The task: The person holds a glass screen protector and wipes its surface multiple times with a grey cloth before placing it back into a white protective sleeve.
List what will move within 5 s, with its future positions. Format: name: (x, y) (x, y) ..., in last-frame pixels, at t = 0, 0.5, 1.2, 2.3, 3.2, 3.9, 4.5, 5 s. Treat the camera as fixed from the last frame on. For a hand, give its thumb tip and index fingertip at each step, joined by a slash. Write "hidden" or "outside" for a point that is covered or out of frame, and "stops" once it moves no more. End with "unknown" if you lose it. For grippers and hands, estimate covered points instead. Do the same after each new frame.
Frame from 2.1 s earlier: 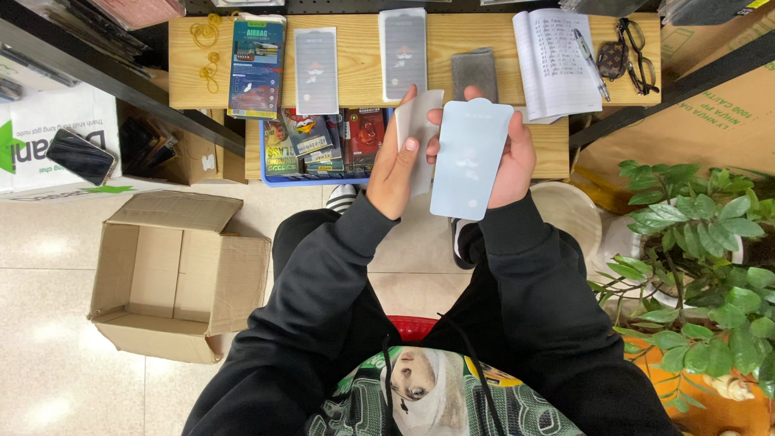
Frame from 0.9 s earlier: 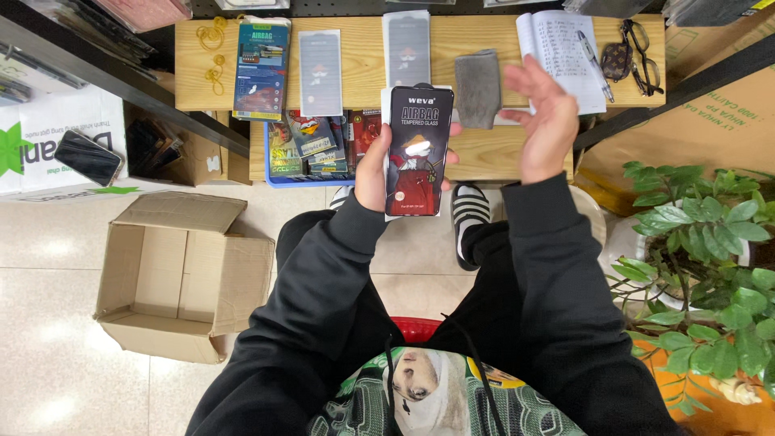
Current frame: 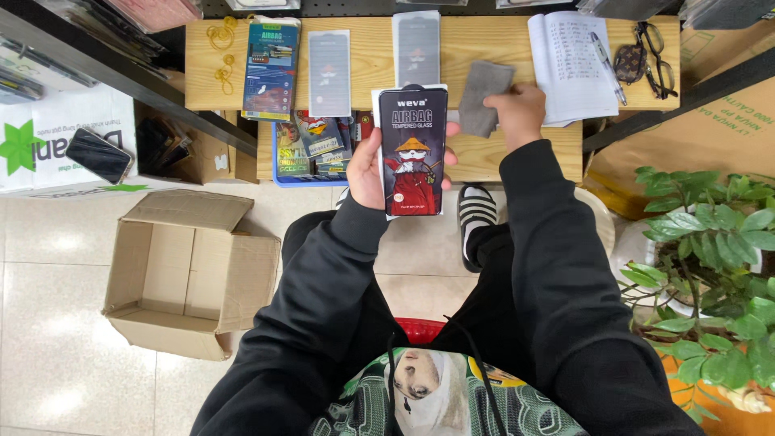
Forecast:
Weva glass screen protector: (413, 150) (414, 146) (441, 161) (423, 148) (446, 168) (442, 162) (430, 169) (429, 171)
white protective sleeve: (379, 143) (381, 138) (428, 128) (399, 118) (433, 134) (426, 126) (414, 122) (413, 129)
grey cloth: (484, 97) (483, 147) (477, 133) (458, 150) (494, 134) (493, 130) (443, 130) (439, 140)
left hand: (380, 129)/(440, 112) (381, 120)/(439, 115) (432, 142)/(452, 126) (418, 125)/(431, 114) (435, 148)/(446, 124) (428, 136)/(444, 122) (420, 130)/(440, 118) (420, 134)/(435, 122)
right hand: (484, 100)/(500, 105) (507, 121)/(516, 99) (486, 109)/(512, 117) (452, 132)/(472, 135) (490, 112)/(506, 121) (493, 111)/(512, 112) (446, 141)/(433, 124) (439, 151)/(429, 127)

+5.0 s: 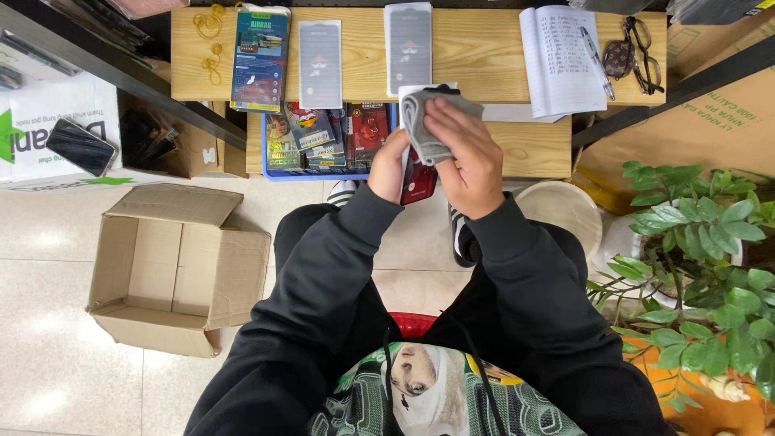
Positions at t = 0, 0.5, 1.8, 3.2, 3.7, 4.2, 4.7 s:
Weva glass screen protector: (421, 163) (399, 118) (420, 156) (370, 115) (397, 129) (406, 133) (397, 116)
white protective sleeve: (406, 121) (364, 90) (393, 147) (346, 135) (365, 135) (371, 130) (364, 122)
grey cloth: (434, 124) (407, 164) (433, 155) (486, 124) (495, 91) (478, 65) (478, 65)
left hand: (412, 126)/(428, 114) (372, 104)/(406, 88) (403, 130)/(420, 124) (328, 93)/(391, 65) (357, 104)/(420, 84) (369, 104)/(431, 92) (358, 98)/(409, 65)
right hand: (432, 141)/(422, 117) (400, 182)/(387, 164) (418, 165)/(405, 146) (519, 99)/(505, 88) (491, 93)/(502, 74) (476, 76)/(474, 65) (421, 167)/(446, 123)

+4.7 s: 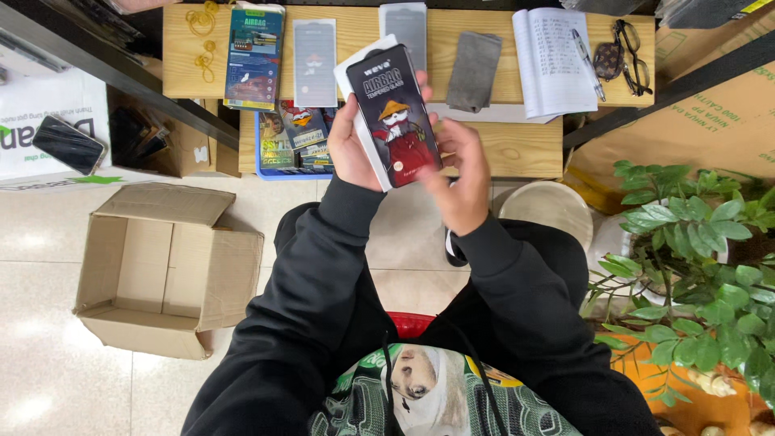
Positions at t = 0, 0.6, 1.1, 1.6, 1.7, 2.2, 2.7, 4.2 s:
Weva glass screen protector: (394, 115) (390, 100) (396, 106) (408, 111) (409, 110) stops
white protective sleeve: (361, 121) (350, 107) (353, 111) (361, 118) (362, 117) (365, 119) (370, 120) (373, 122)
left hand: (354, 97)/(406, 65) (317, 78)/(367, 53) (328, 87)/(349, 69) (344, 94)/(362, 79) (345, 94)/(363, 78) (348, 94)/(364, 78) (354, 96)/(375, 82) (364, 93)/(368, 106)
right hand: (417, 167)/(442, 122) (425, 153)/(449, 103) (438, 145)/(468, 115) (449, 150)/(485, 124) (450, 151)/(484, 124) (453, 151)/(485, 123) (453, 153)/(485, 125) (437, 144)/(459, 86)

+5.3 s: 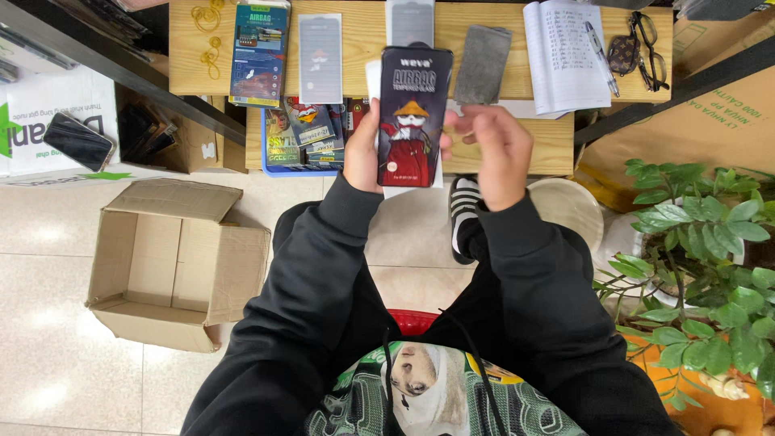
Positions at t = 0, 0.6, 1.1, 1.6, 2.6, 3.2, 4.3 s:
Weva glass screen protector: (412, 117) (454, 156) (453, 154) (508, 146) (546, 131) (501, 134) (430, 147)
white protective sleeve: (378, 121) (427, 135) (427, 135) (443, 172) (452, 203) (467, 203) (430, 147)
left hand: (379, 94)/(438, 105) (421, 131)/(479, 149) (421, 126)/(480, 146) (452, 148)/(460, 166) (468, 189)/(458, 194) (467, 160)/(467, 166) (413, 109)/(418, 110)
right hand: (479, 117)/(464, 112) (537, 107)/(496, 78) (525, 110)/(490, 84) (587, 105)/(520, 70) (631, 90)/(560, 50) (566, 87)/(504, 70) (447, 133)/(447, 115)

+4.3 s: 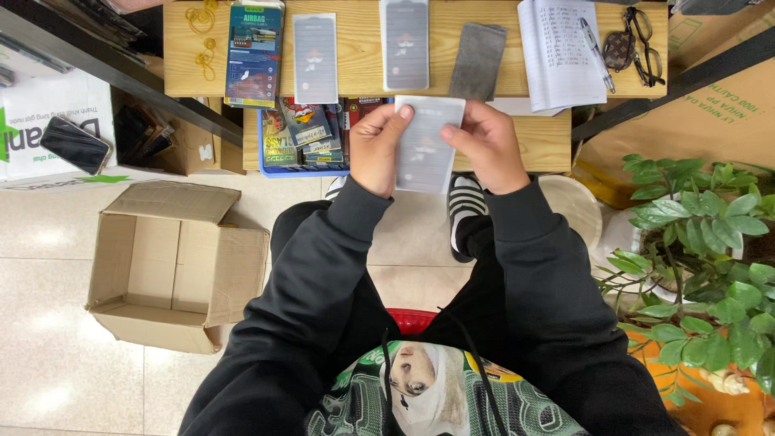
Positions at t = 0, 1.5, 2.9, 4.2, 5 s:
Weva glass screen protector: (426, 145) (431, 115) (423, 106) (435, 108) (451, 57)
white protective sleeve: (426, 145) (431, 115) (423, 106) (435, 108) (451, 57)
left hand: (408, 108)/(414, 109) (418, 117)/(380, 105) (378, 99)/(352, 56) (402, 107)/(393, 89) (375, 98)/(355, 74)
right hand: (442, 131)/(442, 113) (423, 123)/(474, 99) (455, 121)/(456, 85) (460, 107)/(462, 102) (475, 94)/(476, 71)

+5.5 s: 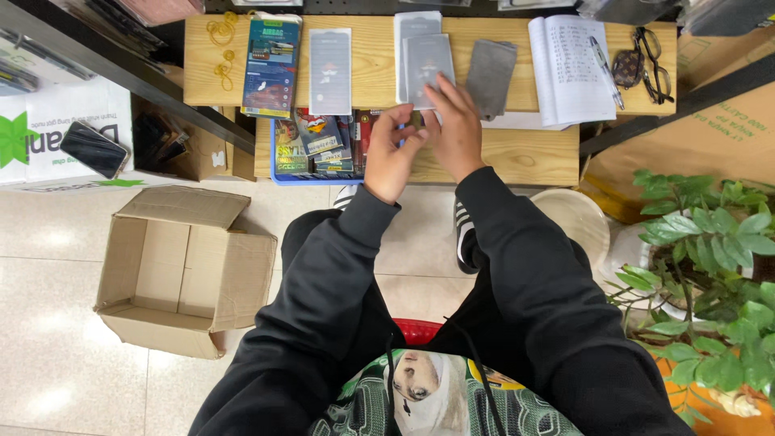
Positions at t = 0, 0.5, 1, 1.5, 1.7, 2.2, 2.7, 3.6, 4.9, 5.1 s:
Weva glass screen protector: (429, 70) (415, 53) (425, 60) stops
white protective sleeve: (429, 70) (415, 53) (425, 60) stops
Weva glass screen protector: (329, 71) (329, 71) (329, 71) (372, 69) (438, 104) (411, 144) (417, 148) (496, 153) (447, 185) (439, 174)
white protective sleeve: (329, 71) (329, 71) (329, 71) (372, 69) (438, 104) (411, 144) (416, 154) (476, 218) (415, 191) (405, 183)
left hand: (422, 133)/(412, 109) (421, 134)/(414, 112) (341, 105)/(333, 121) (376, 102)/(373, 104) (427, 143)/(423, 140) (377, 110)/(435, 102) (379, 118)/(456, 141) (452, 160)/(516, 214) (412, 138)/(472, 149) (407, 128)/(471, 144)
right hand: (429, 109)/(427, 86) (419, 102)/(418, 82) (430, 99)/(431, 85) (434, 137)/(436, 122) (437, 136)/(437, 127) (415, 177)/(412, 183) (407, 181)/(414, 190) (551, 137)/(496, 101) (498, 126)/(461, 108) (487, 164)/(475, 100)

